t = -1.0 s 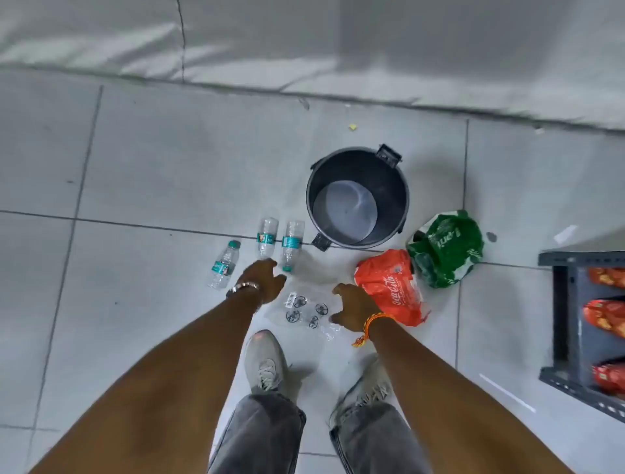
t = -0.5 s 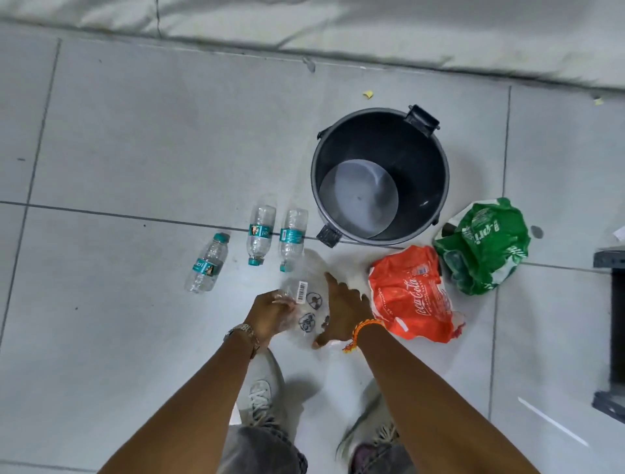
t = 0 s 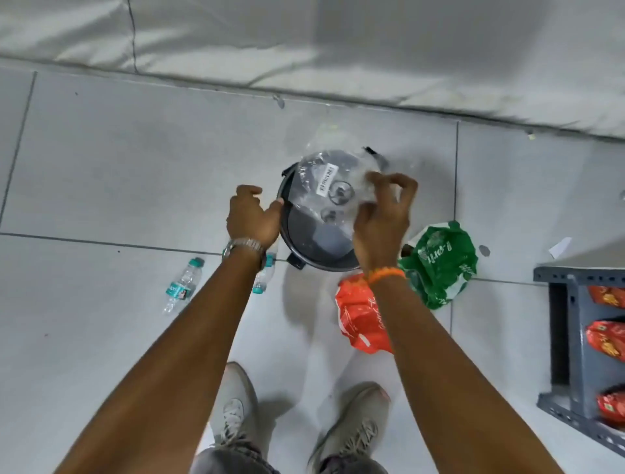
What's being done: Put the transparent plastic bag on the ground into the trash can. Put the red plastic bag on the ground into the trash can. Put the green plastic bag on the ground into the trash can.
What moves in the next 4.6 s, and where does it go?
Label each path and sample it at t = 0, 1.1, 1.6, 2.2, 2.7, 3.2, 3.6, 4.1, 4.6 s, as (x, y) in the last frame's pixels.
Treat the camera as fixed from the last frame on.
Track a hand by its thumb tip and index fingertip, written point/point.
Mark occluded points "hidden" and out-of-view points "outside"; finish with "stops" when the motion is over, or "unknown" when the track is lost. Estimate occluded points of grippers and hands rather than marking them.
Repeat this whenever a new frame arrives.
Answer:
transparent plastic bag: (332, 186) (319, 227) (319, 227) (319, 227) hidden hidden hidden hidden hidden
red plastic bag: (361, 315) (347, 362) (330, 390) (359, 180) (325, 222) stops
green plastic bag: (440, 262) (440, 262) (440, 262) (440, 262) (440, 262) (439, 257) (425, 268) (481, 187) (327, 207)
left hand: (281, 198)/(264, 192) (274, 198)/(278, 195) (277, 196)/(282, 195) (285, 200)/(280, 195) (282, 200)/(278, 199) (284, 204)/(276, 202) (283, 205)/(275, 202) (285, 202)/(279, 202) (281, 212)/(278, 202)
right hand: (375, 208)/(370, 179) (360, 328)/(363, 315) (350, 360)/(347, 340) (392, 210)/(395, 191) (402, 215)/(404, 213) (406, 280)/(437, 264) (394, 288)/(417, 277) (447, 221)/(478, 192) (328, 239)/(316, 209)

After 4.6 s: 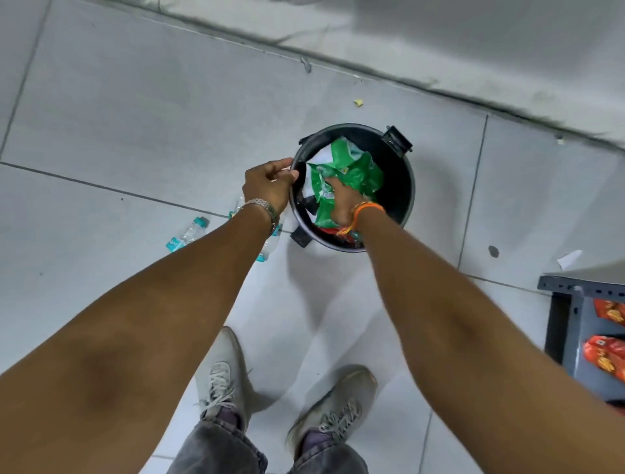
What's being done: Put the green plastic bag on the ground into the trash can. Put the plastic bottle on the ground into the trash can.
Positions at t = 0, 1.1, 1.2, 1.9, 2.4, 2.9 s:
green plastic bag: (342, 178) (332, 187) stops
plastic bottle with teal label: (186, 236) (183, 239) (182, 242) (311, 144) (295, 177) (295, 177)
plastic bottle with teal label: (235, 209) (235, 209) (235, 209) (235, 209) (235, 209) (239, 183)
plastic bottle with teal label: (270, 242) (253, 213) (269, 193) (370, 189) stops
left hand: (296, 174)/(293, 163) (182, 257)/(169, 243) (179, 260)/(166, 247) (329, 164)/(311, 153) (171, 272)/(163, 273) (166, 312)/(160, 310)
right hand: (339, 211)/(330, 179) (235, 233)/(228, 209) (241, 213)/(227, 187) (378, 232)/(395, 208) (213, 237)/(225, 215) (222, 189)/(236, 158)

